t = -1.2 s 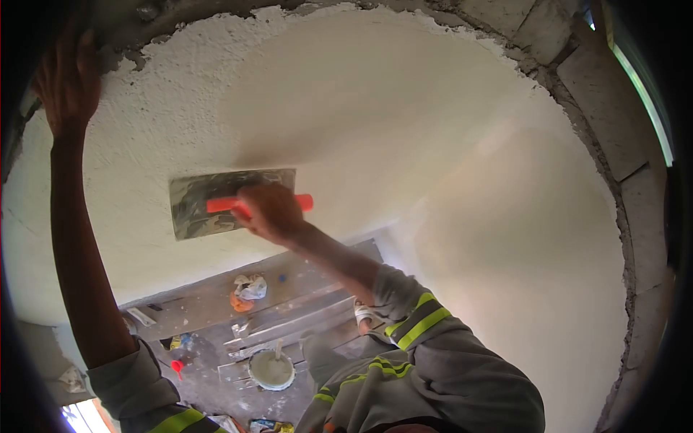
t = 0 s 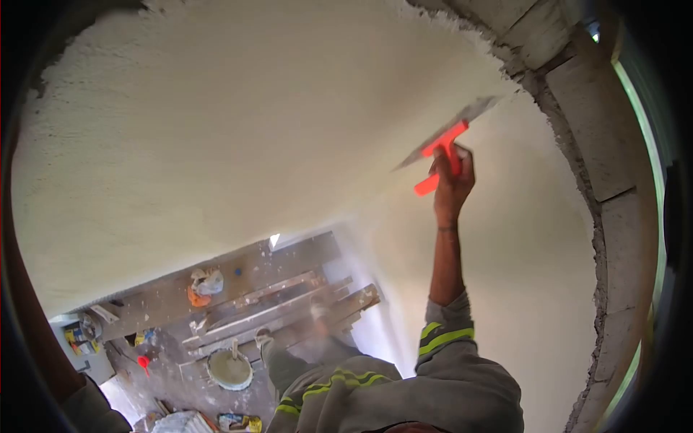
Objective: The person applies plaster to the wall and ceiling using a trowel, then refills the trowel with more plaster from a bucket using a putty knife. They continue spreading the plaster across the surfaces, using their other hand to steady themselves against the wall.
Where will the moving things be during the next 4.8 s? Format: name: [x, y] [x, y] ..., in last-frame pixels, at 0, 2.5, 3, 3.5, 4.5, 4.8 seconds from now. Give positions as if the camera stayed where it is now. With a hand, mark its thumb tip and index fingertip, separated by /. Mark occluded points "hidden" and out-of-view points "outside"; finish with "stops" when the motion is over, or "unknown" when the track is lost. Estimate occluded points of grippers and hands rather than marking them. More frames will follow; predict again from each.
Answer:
steel trowel with orange handle: [445, 139] hidden hidden [410, 146] [465, 125] [270, 150]

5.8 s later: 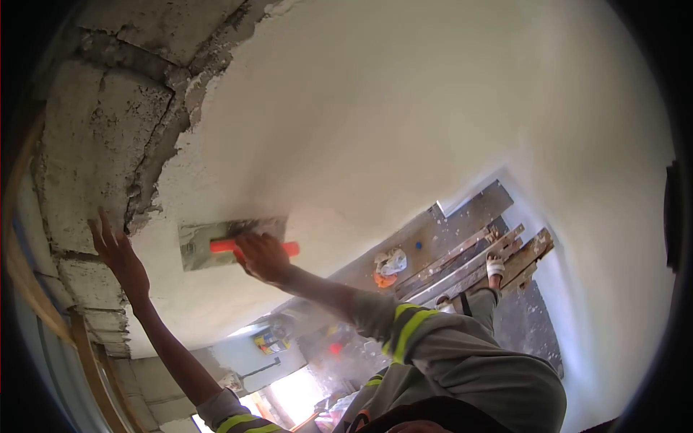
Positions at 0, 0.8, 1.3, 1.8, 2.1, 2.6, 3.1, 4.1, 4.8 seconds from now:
steel trowel with orange handle: [231, 244] [256, 255] [375, 248] [318, 224] [321, 211] [409, 240] [391, 224] [389, 220] [408, 222]
left hand: [121, 232]/[100, 209] [129, 234]/[103, 215] [107, 223]/[85, 221] unknown
right hand: [239, 252]/[240, 235] [268, 259]/[274, 245] [373, 252]/[371, 247] [314, 229]/[313, 222] [332, 223]/[322, 212] [405, 244]/[404, 237] [388, 228]/[387, 227] [388, 225]/[386, 221] [408, 228]/[406, 214]

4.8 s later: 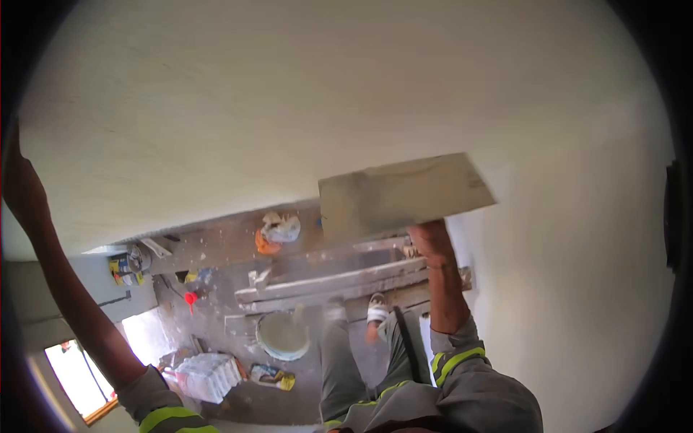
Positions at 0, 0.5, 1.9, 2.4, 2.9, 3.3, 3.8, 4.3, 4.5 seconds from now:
steel trowel with orange handle: [401, 196] [364, 202] [437, 87] [377, 219] [326, 191] [308, 208] [306, 187] [345, 209] [357, 216]
right hand: [397, 205]/[401, 181] [361, 203]/[358, 201] [468, 84]/[441, 61] [374, 230]/[373, 219] [322, 194]/[317, 188] [315, 209]/[309, 203] [301, 191]/[294, 185] [325, 212]/[300, 191] [355, 219]/[352, 213]

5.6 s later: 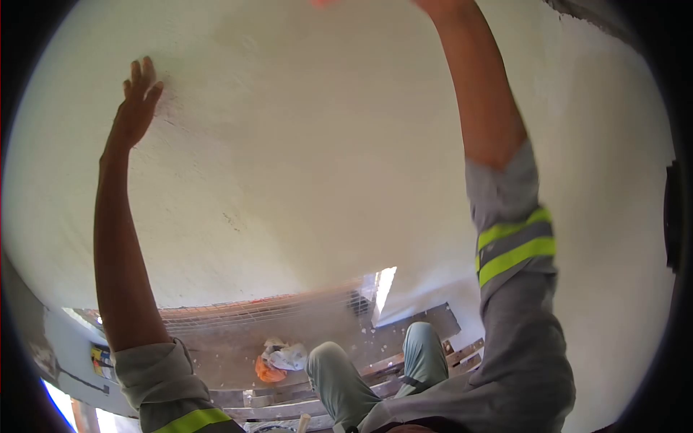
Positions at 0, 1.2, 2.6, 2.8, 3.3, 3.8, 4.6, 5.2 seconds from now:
steel trowel with orange handle: [324, 3] [434, 180] [336, 285] [445, 224] [400, 173] [481, 153] [498, 169] [282, 264]
left hand: [159, 86]/[146, 61] [158, 100]/[143, 76] [156, 116]/[142, 87] unknown
right hand: outside [437, 193]/[443, 196] [346, 293]/[347, 291] [443, 230]/[444, 232] [401, 189]/[414, 182] [477, 154]/[478, 161] [498, 170]/[497, 178] [291, 265]/[298, 259]

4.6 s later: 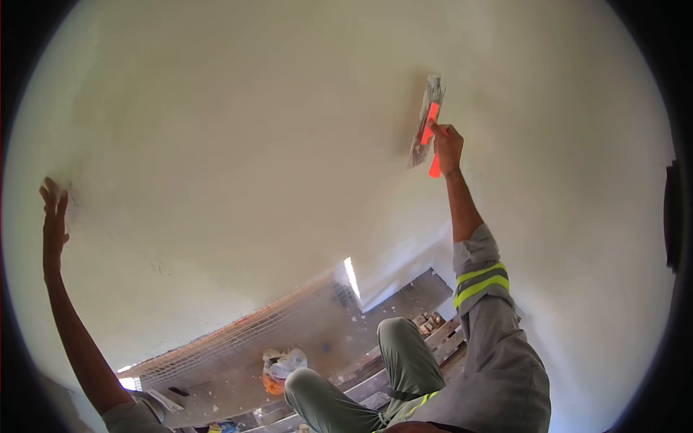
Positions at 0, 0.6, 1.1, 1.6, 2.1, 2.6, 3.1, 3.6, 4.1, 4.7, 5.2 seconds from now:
steel trowel with orange handle: [428, 123] [213, 296] [319, 31] [217, 271] [182, 241] [162, 242] [83, 159] [192, 250] [182, 42] [286, 292] [187, 204]
left hand: [65, 193]/[48, 180] [63, 196]/[48, 180] [59, 199]/[48, 183] [53, 210]/[48, 191] [50, 220]/[49, 204] [62, 243]/[57, 228] [65, 259]/[63, 240] [68, 256]/[63, 240] [71, 257]/[66, 238] [77, 257]/[67, 238] [67, 258]/[66, 240]
right hand: [427, 125]/[429, 133] [221, 296]/[228, 288] [314, 31]/[332, 42] [217, 263]/[216, 261] [186, 248]/[182, 243] [165, 241]/[165, 233] [91, 150]/[94, 142] [196, 255]/[194, 243] [162, 42]/[186, 20] [290, 290]/[293, 287] [196, 206]/[193, 205]

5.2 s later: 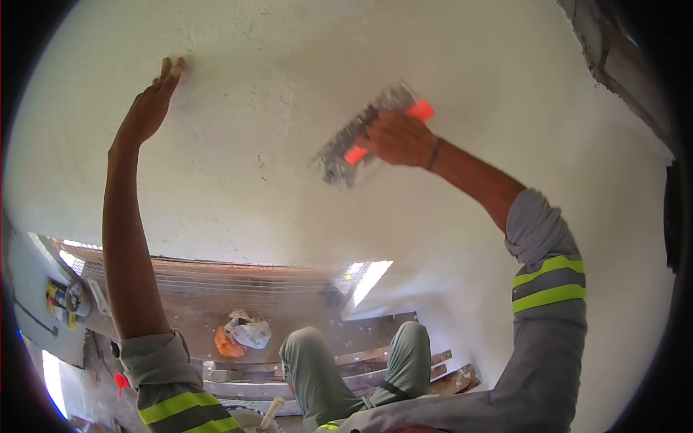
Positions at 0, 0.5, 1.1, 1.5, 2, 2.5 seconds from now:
steel trowel with orange handle: [368, 135] [313, 146] [377, 141] [356, 88] [474, 13] [337, 267]
right hand: [375, 143]/[374, 140] [319, 152]/[326, 139] [382, 138]/[387, 126] [360, 103]/[382, 91] outside/[474, 6] [332, 266]/[327, 259]

